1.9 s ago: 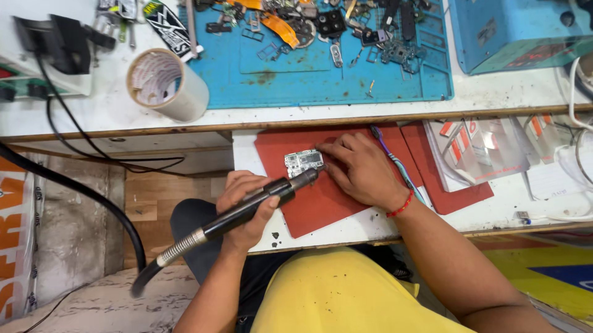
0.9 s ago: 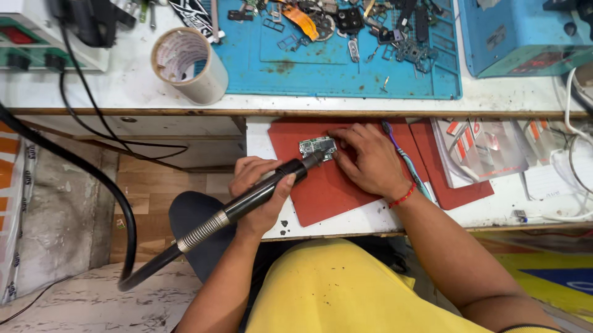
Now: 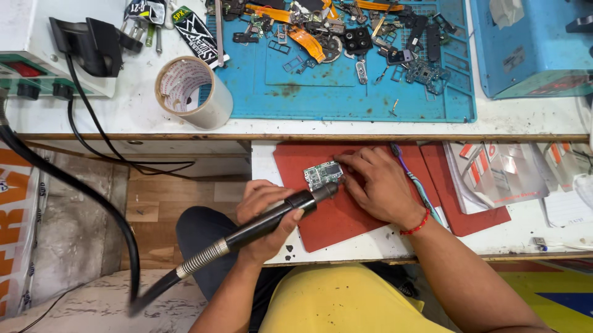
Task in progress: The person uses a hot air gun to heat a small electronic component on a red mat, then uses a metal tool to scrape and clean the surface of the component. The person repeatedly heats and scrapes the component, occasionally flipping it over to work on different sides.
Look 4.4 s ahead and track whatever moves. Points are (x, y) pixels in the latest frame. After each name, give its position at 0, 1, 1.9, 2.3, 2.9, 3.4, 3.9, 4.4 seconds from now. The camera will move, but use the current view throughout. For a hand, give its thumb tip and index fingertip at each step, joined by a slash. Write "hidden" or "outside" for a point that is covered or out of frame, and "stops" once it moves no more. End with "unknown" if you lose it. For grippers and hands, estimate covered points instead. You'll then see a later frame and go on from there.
black hot air gun: (269, 217) (270, 218) (258, 210) (263, 218) (254, 212) (259, 212) (260, 217) (266, 221)
left hand: (298, 206)/(288, 193) (299, 206)/(290, 194) (288, 195)/(277, 184) (292, 203)/(284, 191) (286, 197)/(276, 184) (288, 199)/(278, 187) (290, 205)/(280, 193) (299, 215)/(287, 200)

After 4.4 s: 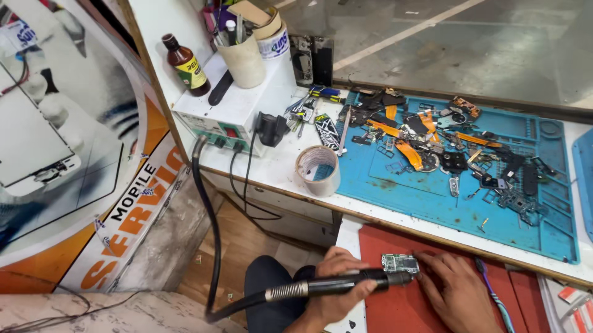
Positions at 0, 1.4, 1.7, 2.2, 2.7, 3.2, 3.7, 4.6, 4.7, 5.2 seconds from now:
black hot air gun: (345, 283) (334, 269) (339, 279) (336, 279) (344, 283) (349, 276) (341, 280) (336, 276) (328, 268) (341, 271)
small green circuit board: (399, 265) (399, 265) (396, 262) (404, 263) (409, 261) (414, 263) (400, 266) (406, 264) stops
left hand: (375, 286)/(366, 271) (366, 268)/(358, 258) (365, 273)/(360, 263) (363, 270)/(358, 261) (366, 276)/(361, 265) (361, 279)/(358, 265) (369, 275)/(361, 261) (362, 269)/(355, 256) (356, 264)/(349, 254) (371, 274)/(361, 264)

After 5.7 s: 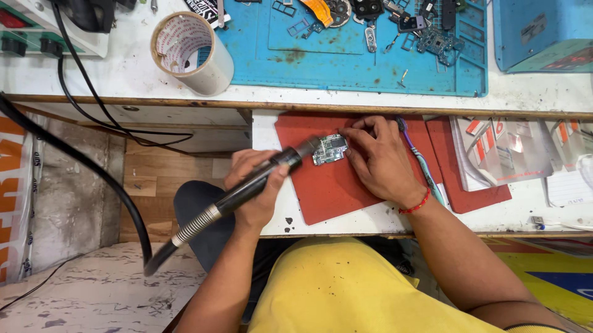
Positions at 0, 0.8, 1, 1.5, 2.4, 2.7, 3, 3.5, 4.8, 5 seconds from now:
left hand: (290, 171)/(281, 158) (279, 171)/(274, 162) (281, 171)/(276, 163) (289, 178)/(279, 167) (283, 169)/(277, 161) (293, 177)/(284, 162) (291, 165)/(281, 156) (282, 160)/(270, 150) (291, 178)/(282, 165) (281, 166)/(270, 155)
right hand: (349, 152)/(342, 131) (341, 157)/(339, 125) (340, 157)/(336, 126) (348, 159)/(339, 128) (350, 153)/(340, 129) (348, 147)/(341, 124) (343, 150)/(336, 129) (345, 146)/(341, 125) (343, 139)/(337, 118) (343, 139)/(337, 117)

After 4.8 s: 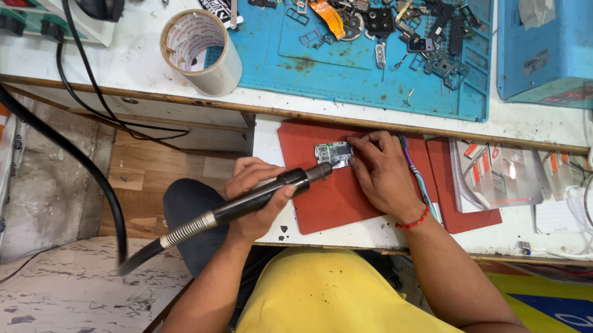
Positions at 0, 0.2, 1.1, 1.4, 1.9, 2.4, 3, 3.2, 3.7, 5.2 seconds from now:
black hot air gun: (259, 198) (256, 191) (259, 185) (263, 187) (260, 192) (254, 188) (256, 192) (258, 197) (257, 196) (299, 190)
left hand: (294, 191)/(285, 176) (285, 178)/(274, 165) (292, 175)/(278, 163) (294, 177)/(283, 166) (292, 183)/(285, 175) (285, 176)/(275, 166) (287, 180)/(276, 173) (292, 188)/(283, 174) (289, 187)/(279, 174) (268, 210)/(278, 192)
right hand: (349, 155)/(345, 134) (348, 155)/(345, 133) (344, 163)/(342, 142) (349, 163)/(345, 146) (340, 171)/(333, 146) (351, 165)/(345, 145) (353, 159)/(350, 140) (353, 159)/(350, 139) (352, 160)/(349, 139) (331, 193)/(329, 160)

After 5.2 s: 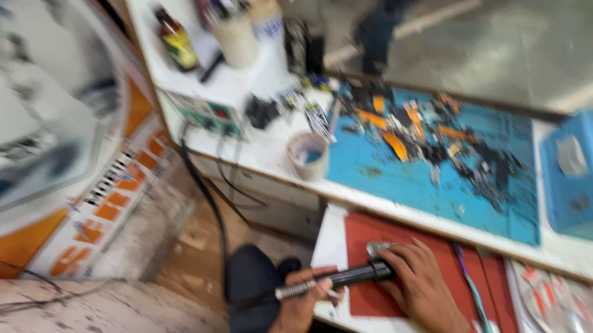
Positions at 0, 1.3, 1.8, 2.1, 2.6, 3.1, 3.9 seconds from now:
black hot air gun: (352, 276) (253, 99) (251, 112) (244, 132) stops
purple and teal toothbrush: (469, 283) (469, 283) (469, 283) (469, 283) (455, 270) (387, 259) (392, 239)
left hand: (324, 285)/(334, 273) (234, 135)/(240, 129) (236, 145)/(253, 152) (310, 213)/(306, 214) (380, 275)/(372, 250) (374, 269)/(365, 243) (377, 271)/(363, 237)
right hand: (382, 282)/(384, 251) (391, 273)/(398, 249) (379, 261)/(391, 243) (434, 268)/(449, 246) (458, 287)/(463, 280) (411, 290)/(392, 253) (416, 278)/(396, 246)

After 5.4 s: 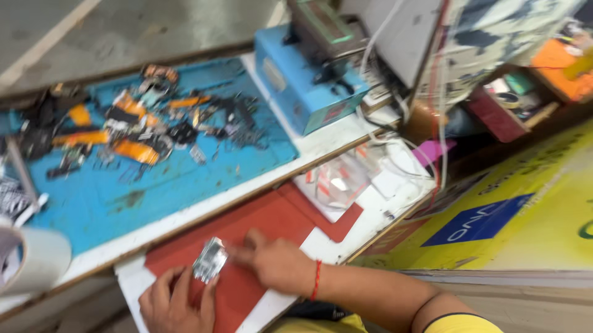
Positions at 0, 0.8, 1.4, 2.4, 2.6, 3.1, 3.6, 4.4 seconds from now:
small green circuit board: (210, 260) (201, 254) (197, 261) (187, 271) (188, 268) (183, 267) (184, 268) (185, 272)
purple and teal toothbrush: hidden hidden (199, 251) (201, 247) (200, 246) (197, 245) (195, 273) (193, 246)
left hand: (214, 279)/(190, 265) (199, 278)/(175, 260) (204, 283)/(174, 264) (199, 285)/(174, 275) (197, 283)/(171, 272) (198, 286)/(169, 275) (197, 287)/(164, 270) (201, 287)/(169, 270)
right hand: (258, 267)/(224, 250) (240, 282)/(203, 270) (244, 265)/(205, 258) (242, 265)/(208, 248) (246, 259)/(208, 240) (238, 266)/(202, 253) (237, 273)/(198, 265) (238, 264)/(198, 254)

